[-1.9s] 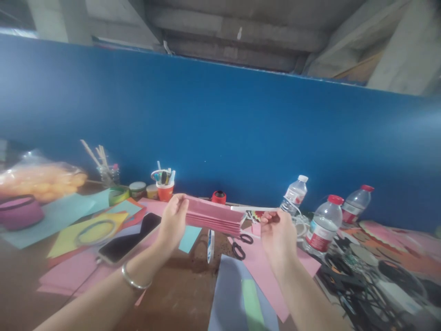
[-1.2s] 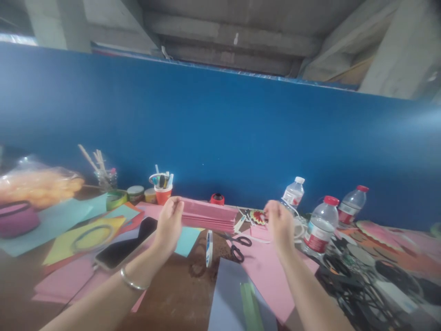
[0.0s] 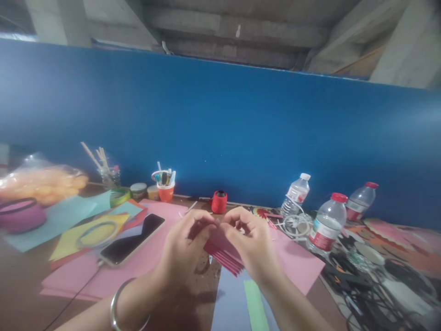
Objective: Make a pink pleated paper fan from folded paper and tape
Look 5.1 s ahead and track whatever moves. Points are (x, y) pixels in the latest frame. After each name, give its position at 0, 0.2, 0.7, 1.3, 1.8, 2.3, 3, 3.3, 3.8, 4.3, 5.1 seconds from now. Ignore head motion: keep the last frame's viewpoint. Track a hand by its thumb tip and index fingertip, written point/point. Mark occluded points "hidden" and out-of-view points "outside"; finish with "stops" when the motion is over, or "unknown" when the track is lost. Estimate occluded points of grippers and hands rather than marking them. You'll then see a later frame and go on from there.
pink pleated paper: (219, 246) (220, 256) (217, 250) (216, 245) (216, 244) (216, 248) (217, 254) (215, 252) (214, 250) (211, 249) (213, 240)
left hand: (207, 226)/(210, 226) (207, 222)/(208, 222) (208, 229)/(214, 228) (207, 218)/(210, 220) (205, 220)/(210, 221) (209, 220)/(212, 223) (208, 218)/(210, 221) stops
right hand: (226, 225)/(223, 229) (233, 217)/(224, 215) (226, 225)/(222, 229) (228, 220)/(225, 221) (224, 224)/(218, 223) (226, 226)/(220, 220) (226, 229)/(216, 222) (226, 228)/(216, 220) (224, 230)/(214, 217) (222, 234)/(214, 217) (226, 228)/(216, 221)

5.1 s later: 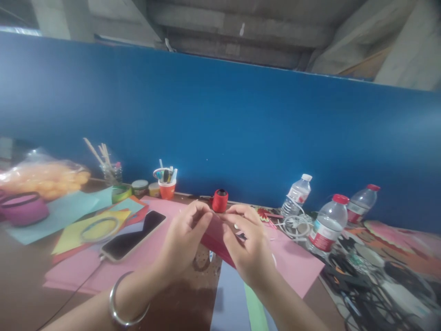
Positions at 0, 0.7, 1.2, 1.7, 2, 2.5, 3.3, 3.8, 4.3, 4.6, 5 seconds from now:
left hand: (210, 213)/(212, 220) (210, 211)/(210, 218) (212, 211)/(212, 217) (212, 212)/(211, 218) (211, 212)/(210, 219) (205, 208)/(205, 215) (206, 208)/(205, 213) (210, 213)/(208, 220) (209, 212)/(210, 220) (207, 211)/(210, 216) (206, 210)/(209, 217)
right hand: (228, 226)/(218, 219) (229, 230)/(220, 220) (228, 232)/(221, 216) (227, 231)/(220, 215) (225, 232)/(218, 216) (259, 216)/(254, 210) (242, 216)/(236, 206) (227, 223)/(219, 214) (228, 225)/(219, 215) (228, 222)/(224, 214) (227, 221)/(223, 216)

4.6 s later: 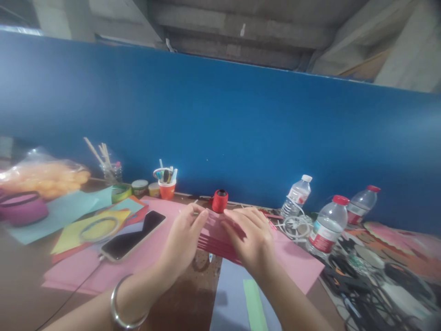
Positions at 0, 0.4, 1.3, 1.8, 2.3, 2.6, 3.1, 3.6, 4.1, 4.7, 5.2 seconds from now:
left hand: (207, 211)/(210, 217) (206, 210)/(209, 217) (203, 208)/(204, 217) (205, 209)/(205, 218) (203, 208)/(205, 219) (201, 203)/(202, 215) (202, 206)/(201, 216) stops
right hand: (228, 222)/(224, 214) (227, 222)/(223, 216) (232, 219)/(226, 206) (233, 218)/(226, 214) (235, 221)/(227, 215) (240, 220)/(229, 213) (237, 217)/(230, 214) (243, 223)/(229, 217) (248, 224)/(242, 223) (238, 224)/(229, 222) (240, 219)/(233, 216)

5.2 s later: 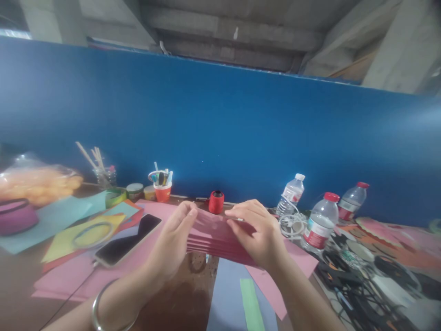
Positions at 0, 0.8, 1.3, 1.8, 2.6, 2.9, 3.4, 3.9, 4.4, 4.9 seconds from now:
pink pleated paper: (214, 235) (215, 232) (212, 232) (212, 224) (200, 235) (200, 236) (200, 237) (202, 235) stops
left hand: (196, 208)/(198, 216) (194, 208)/(198, 212) (192, 206)/(197, 214) (197, 242)/(213, 218) (210, 219)/(212, 213) (210, 218)/(211, 212) (207, 219)/(208, 216) (207, 217)/(208, 215) stops
right hand: (233, 219)/(227, 216) (239, 216)/(229, 213) (235, 218)/(228, 216) (230, 211)/(227, 213) (218, 228)/(211, 218) (219, 228)/(211, 218) (221, 233)/(211, 217) (219, 228)/(213, 220) (220, 231)/(213, 218) (224, 230)/(215, 223)

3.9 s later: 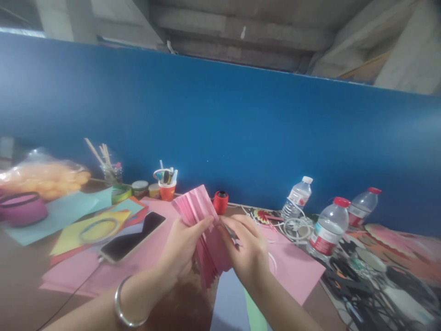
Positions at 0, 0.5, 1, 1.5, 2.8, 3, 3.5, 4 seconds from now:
pink pleated paper: (207, 235) (208, 235) (208, 234) (206, 233) (203, 229) (203, 229) (201, 226) (201, 225)
left hand: (213, 217)/(214, 216) (212, 216)/(212, 215) (210, 216)/(211, 217) (208, 214)/(209, 217) (202, 210)/(207, 213) (204, 211)/(208, 216) (200, 207)/(205, 211) (214, 220)/(213, 218)
right hand: (225, 229)/(220, 220) (226, 233)/(220, 219) (230, 231)/(221, 224) (228, 238)/(219, 227) (230, 230)/(221, 217) (226, 235)/(216, 219) (228, 226)/(224, 217) (228, 232)/(219, 220)

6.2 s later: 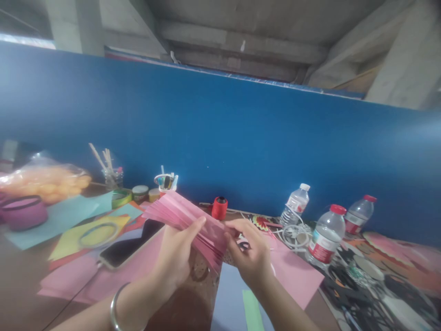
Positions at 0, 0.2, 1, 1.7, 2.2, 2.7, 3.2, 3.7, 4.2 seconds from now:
pink pleated paper: (192, 226) (191, 226) (189, 224) (188, 225) (191, 226) (190, 225) (206, 237) (203, 244) (202, 248)
left hand: (204, 219)/(200, 220) (203, 219)/(200, 221) (199, 217)/(199, 216) (198, 216)/(199, 217) (203, 219)/(203, 218) (199, 216)/(198, 214) (213, 223)/(212, 229) (194, 213)/(207, 229) (203, 217)/(205, 230)
right hand: (230, 235)/(226, 227) (231, 235)/(225, 226) (234, 233)/(234, 223) (236, 234)/(241, 231) (232, 229)/(232, 235) (236, 224)/(232, 225) (220, 235)/(219, 239) (214, 236)/(218, 242) (210, 240)/(212, 245)

